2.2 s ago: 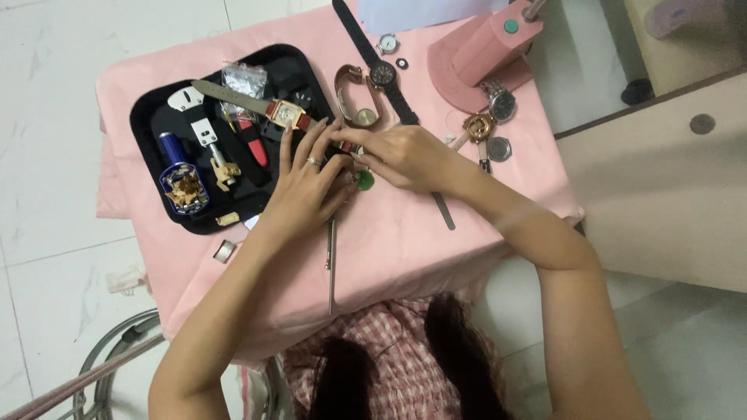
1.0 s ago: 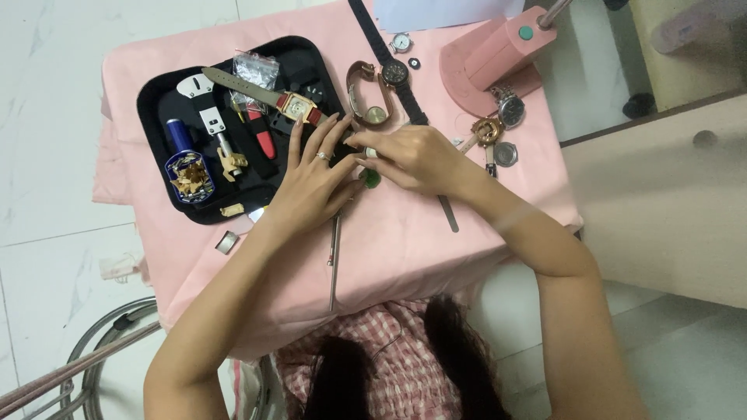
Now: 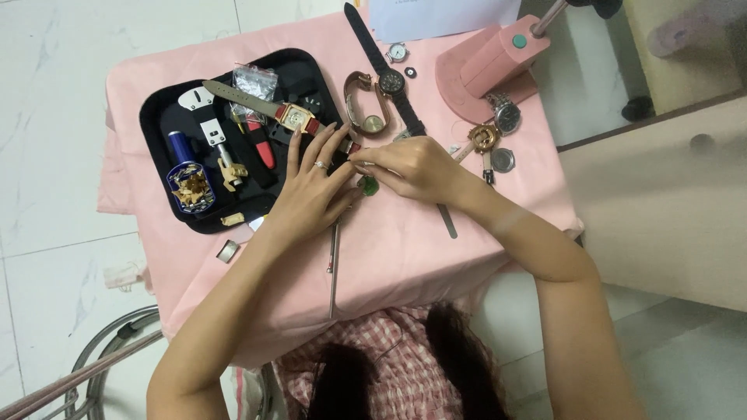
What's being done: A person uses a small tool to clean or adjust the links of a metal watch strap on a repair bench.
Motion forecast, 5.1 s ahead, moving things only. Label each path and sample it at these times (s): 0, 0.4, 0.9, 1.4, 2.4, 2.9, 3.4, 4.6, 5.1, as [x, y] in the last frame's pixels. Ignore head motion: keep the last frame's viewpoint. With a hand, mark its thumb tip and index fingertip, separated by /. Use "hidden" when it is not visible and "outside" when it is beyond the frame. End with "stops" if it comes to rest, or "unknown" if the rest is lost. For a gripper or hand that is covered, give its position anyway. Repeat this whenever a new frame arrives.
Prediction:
right hand: [369, 165]/[352, 156] [366, 166]/[351, 153] [362, 166]/[345, 149] [362, 164]/[343, 143] [366, 170]/[349, 152] [363, 170]/[342, 152] stops

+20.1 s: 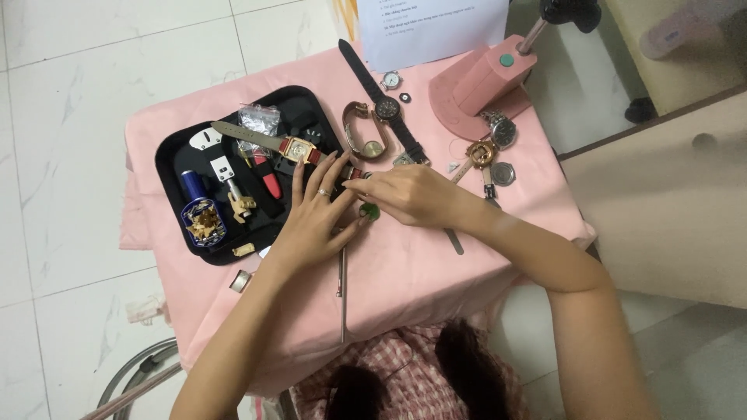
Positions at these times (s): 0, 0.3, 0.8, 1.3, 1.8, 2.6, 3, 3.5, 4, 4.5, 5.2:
right hand: [368, 197]/[347, 182] [367, 199]/[348, 185] [365, 198]/[344, 185] [371, 196]/[345, 179] [369, 194]/[346, 180] [366, 196]/[345, 179] [364, 195]/[336, 166] stops

